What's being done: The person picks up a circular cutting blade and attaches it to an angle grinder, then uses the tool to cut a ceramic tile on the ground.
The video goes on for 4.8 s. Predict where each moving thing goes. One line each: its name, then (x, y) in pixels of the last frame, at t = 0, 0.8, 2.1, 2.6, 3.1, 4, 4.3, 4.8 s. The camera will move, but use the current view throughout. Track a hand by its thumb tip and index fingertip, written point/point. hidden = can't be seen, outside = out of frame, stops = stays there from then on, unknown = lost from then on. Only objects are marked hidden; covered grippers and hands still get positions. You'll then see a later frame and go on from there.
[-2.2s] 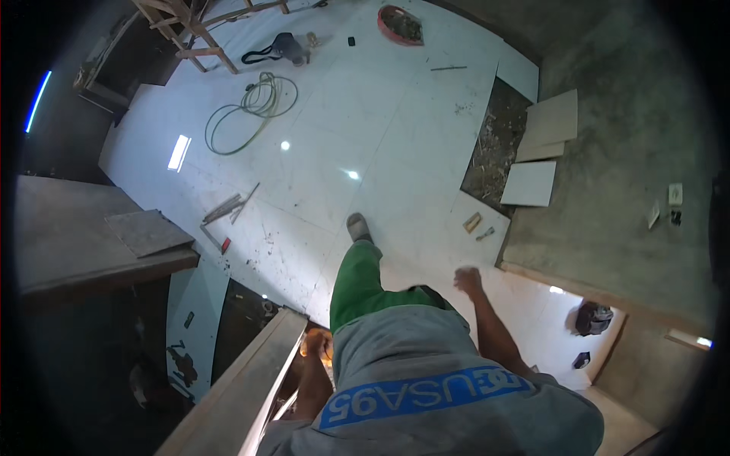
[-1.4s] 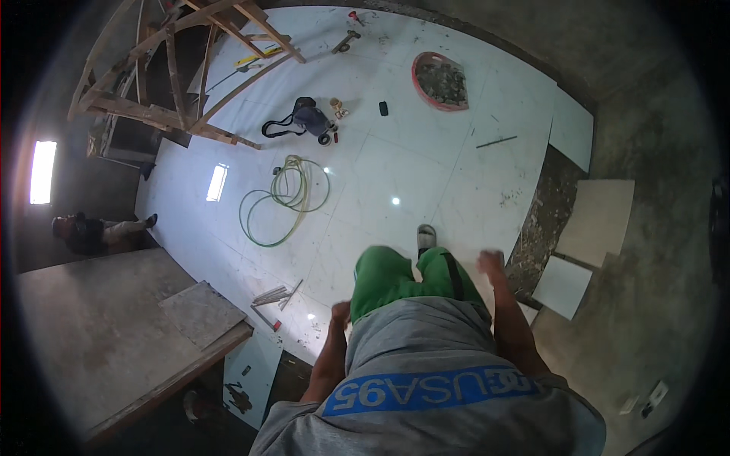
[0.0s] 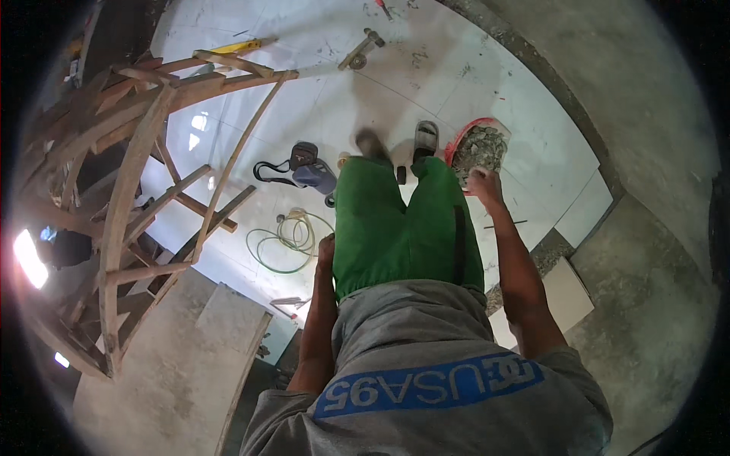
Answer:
silver circular cutting blade: (357, 62) (357, 62) (338, 61) (349, 66) (356, 98) (410, 256) (412, 316) (412, 401)
left hand: (340, 238)/(342, 238) (351, 151)/(338, 161) (345, 147)/(337, 156) (346, 147)/(339, 156) (371, 153)/(361, 164) (431, 274)/(430, 264) (472, 321)/(472, 315) (462, 341)/(462, 335)
right hand: (468, 174)/(468, 181) (379, 79)/(381, 70) (347, 71)/(344, 61) (353, 73)/(357, 70) (365, 93)/(364, 95) (415, 236)/(405, 225) (416, 292)/(406, 281) (407, 384)/(399, 381)

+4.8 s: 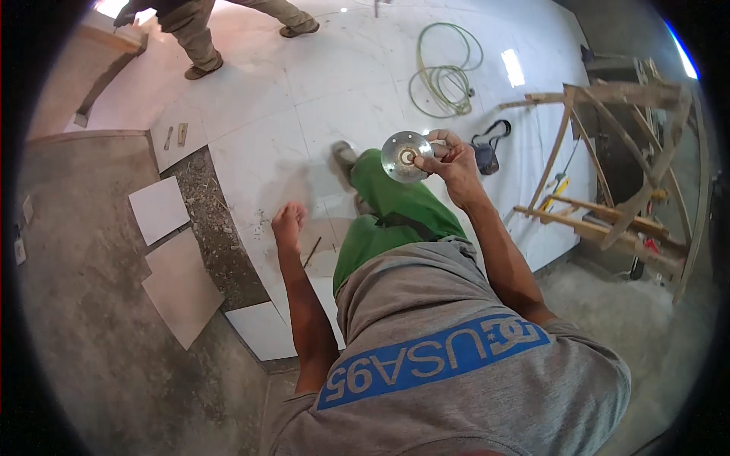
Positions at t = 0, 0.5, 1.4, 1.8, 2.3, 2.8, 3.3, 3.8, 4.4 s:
silver circular cutting blade: (407, 156) (223, 70) outside outside hidden hidden hidden hidden hidden
left hand: (291, 204)/(297, 205) (250, 256)/(257, 255) (109, 78)/(112, 79) (129, 41)/(131, 43) unknown
right hand: (418, 159)/(422, 143) (239, 62)/(240, 66) (253, 9)/(265, 9) outside outside outside unknown

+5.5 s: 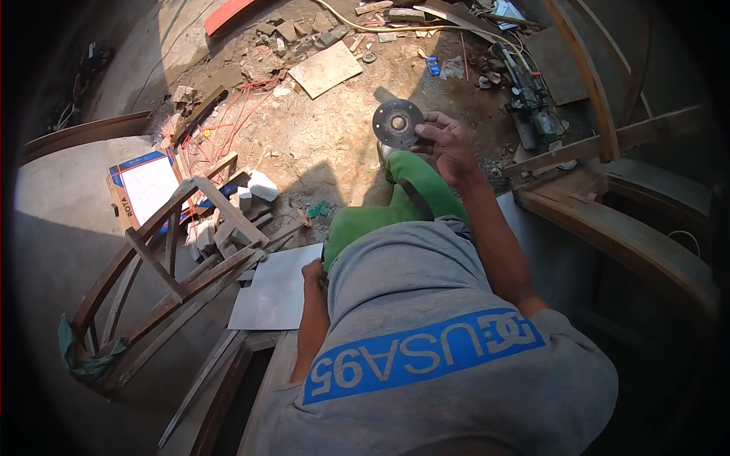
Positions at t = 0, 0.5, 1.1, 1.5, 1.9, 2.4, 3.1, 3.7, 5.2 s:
silver circular cutting blade: (398, 123) (331, 1) outside outside outside hidden hidden hidden hidden
left hand: (317, 255)/(322, 258) (301, 173)/(305, 179) outside outside outside unknown
right hand: (423, 132)/(418, 127) outside outside outside outside outside unknown

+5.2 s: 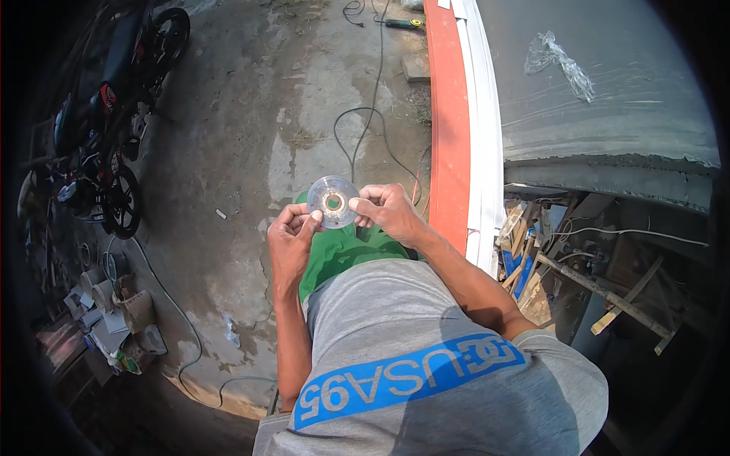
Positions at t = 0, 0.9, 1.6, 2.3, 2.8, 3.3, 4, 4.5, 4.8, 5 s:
silver circular cutting blade: (333, 202) outside outside outside (379, 2) (391, 34) stops
teal angle grinder with yellow-labelled disc: (401, 24) (401, 24) (401, 24) (401, 24) (401, 24) (401, 24) (403, 24) outside outside outside
left hand: (318, 214)/(316, 210) outside outside outside outside (384, 15)/(385, 16) (391, 27)/(392, 25) outside/(410, 2) outside/(405, 2) outside/(402, 4)
right hand: (353, 202)/(357, 214) outside outside outside (378, 6)/(376, 9) (397, 40)/(402, 48) (409, 20)/(423, 27) outside outside/(413, 2) outside/(409, 5)

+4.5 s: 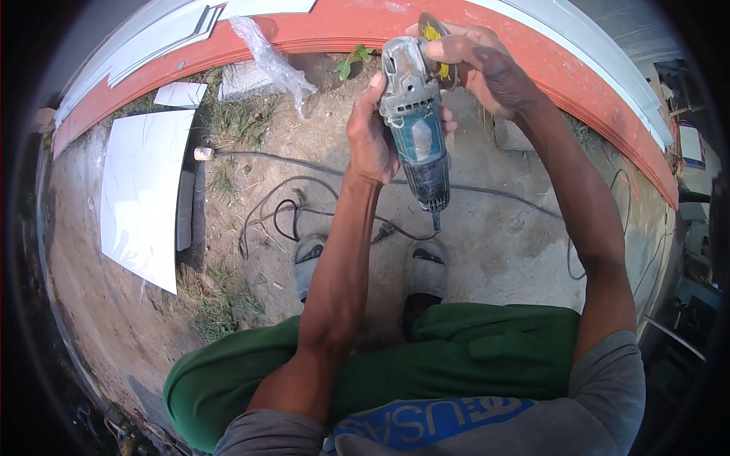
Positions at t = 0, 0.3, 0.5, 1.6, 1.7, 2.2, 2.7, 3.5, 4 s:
teal angle grinder with yellow-labelled disc: (415, 123) (456, 159) (457, 169) (463, 216) (458, 224) (447, 236) (430, 220) (372, 259) (375, 254)
left hand: (359, 72)/(430, 78) (417, 82)/(470, 100) (420, 98)/(470, 118) (439, 162)/(476, 177) (436, 175)/(469, 192) (434, 189)/(459, 211) (419, 161)/(444, 192) (334, 212)/(382, 217) (341, 205)/(385, 218)
right hand: (443, 49)/(414, 38) (497, 91)/(456, 68) (517, 109)/(470, 89) (481, 123)/(467, 139) (473, 149)/(476, 167) (461, 166)/(463, 182) (453, 147)/(456, 158) (360, 173)/(362, 180) (364, 170)/(372, 181)

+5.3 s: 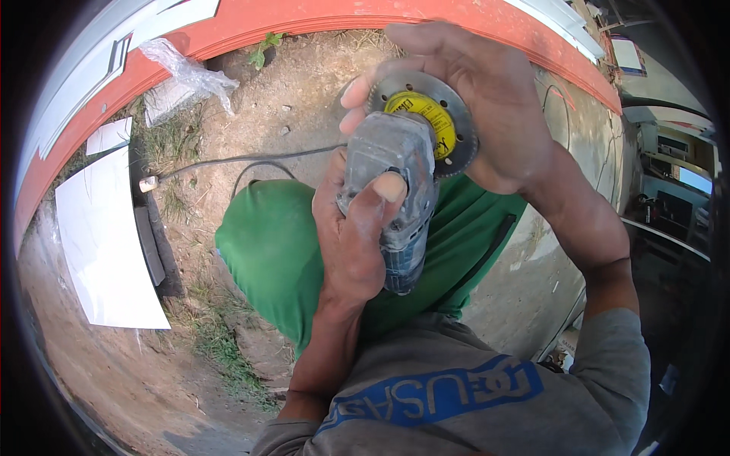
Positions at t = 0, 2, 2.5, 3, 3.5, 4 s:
teal angle grinder with yellow-labelled disc: (397, 194) (383, 189) (384, 204) (371, 190) (347, 179) (250, 175)
left hand: (380, 185)/(387, 147) (386, 238)/(371, 203) (404, 237)/(367, 200) (390, 208)/(357, 185) (320, 198)/(340, 171) (172, 149)/(256, 96)
right hand: (417, 42)/(376, 68) (397, 120)/(380, 128) (361, 124)/(379, 153) (376, 122)/(377, 146) (441, 117)/(391, 106) (300, 79)/(238, 51)

